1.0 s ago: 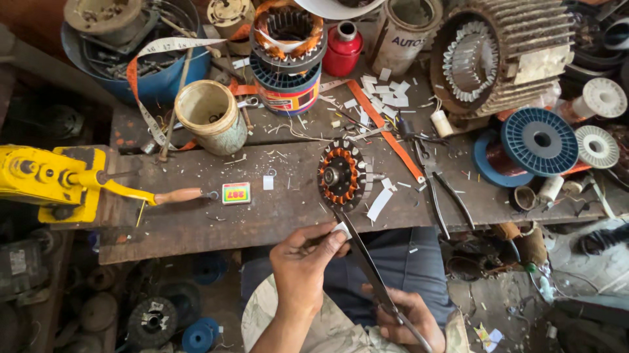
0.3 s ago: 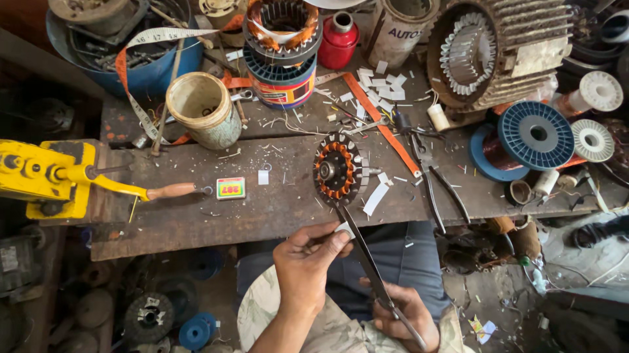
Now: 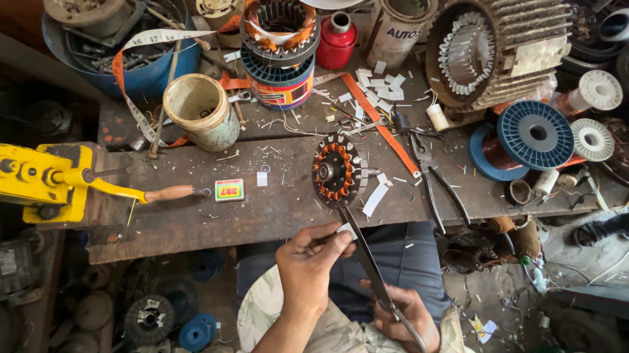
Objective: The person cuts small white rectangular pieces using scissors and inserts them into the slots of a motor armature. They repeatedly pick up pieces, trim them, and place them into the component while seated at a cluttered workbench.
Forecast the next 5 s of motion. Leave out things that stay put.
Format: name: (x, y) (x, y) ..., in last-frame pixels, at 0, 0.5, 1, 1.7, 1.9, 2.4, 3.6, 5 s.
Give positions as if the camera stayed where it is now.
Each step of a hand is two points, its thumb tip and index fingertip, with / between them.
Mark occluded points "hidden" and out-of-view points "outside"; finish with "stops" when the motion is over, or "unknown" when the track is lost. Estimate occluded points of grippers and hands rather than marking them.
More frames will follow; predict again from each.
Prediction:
large metal scissors: (378, 284) (378, 277) (376, 281) (377, 284) (377, 284) (378, 284) (381, 282) (392, 302)
small white paper piece: (347, 231) (335, 227) (335, 221) (335, 223) (335, 222) (336, 223) (349, 231) (356, 240)
left hand: (343, 237)/(338, 227) (337, 231)/(326, 205) (326, 226)/(323, 214) (326, 228)/(322, 216) (326, 228)/(322, 216) (328, 229)/(324, 217) (341, 235)/(338, 222) (349, 244)/(346, 231)
right hand: (382, 331)/(364, 285) (377, 323)/(365, 277) (376, 327)/(362, 279) (379, 330)/(362, 283) (378, 331)/(362, 283) (381, 329)/(363, 285) (380, 326)/(365, 280) (410, 307)/(403, 283)

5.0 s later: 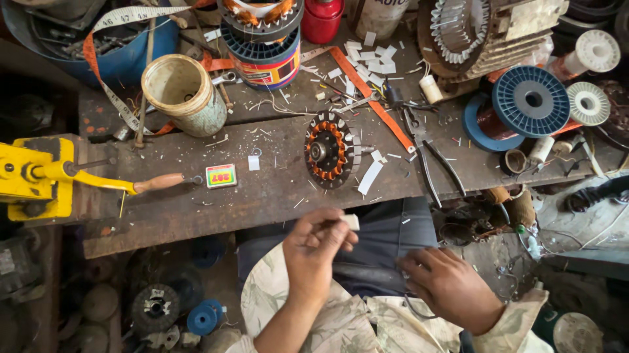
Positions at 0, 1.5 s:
small white paper piece: (350, 223) (365, 252)
left hand: (343, 228)/(339, 215) (356, 245)/(358, 245)
right hand: (407, 285)/(399, 262) (376, 264)/(378, 253)

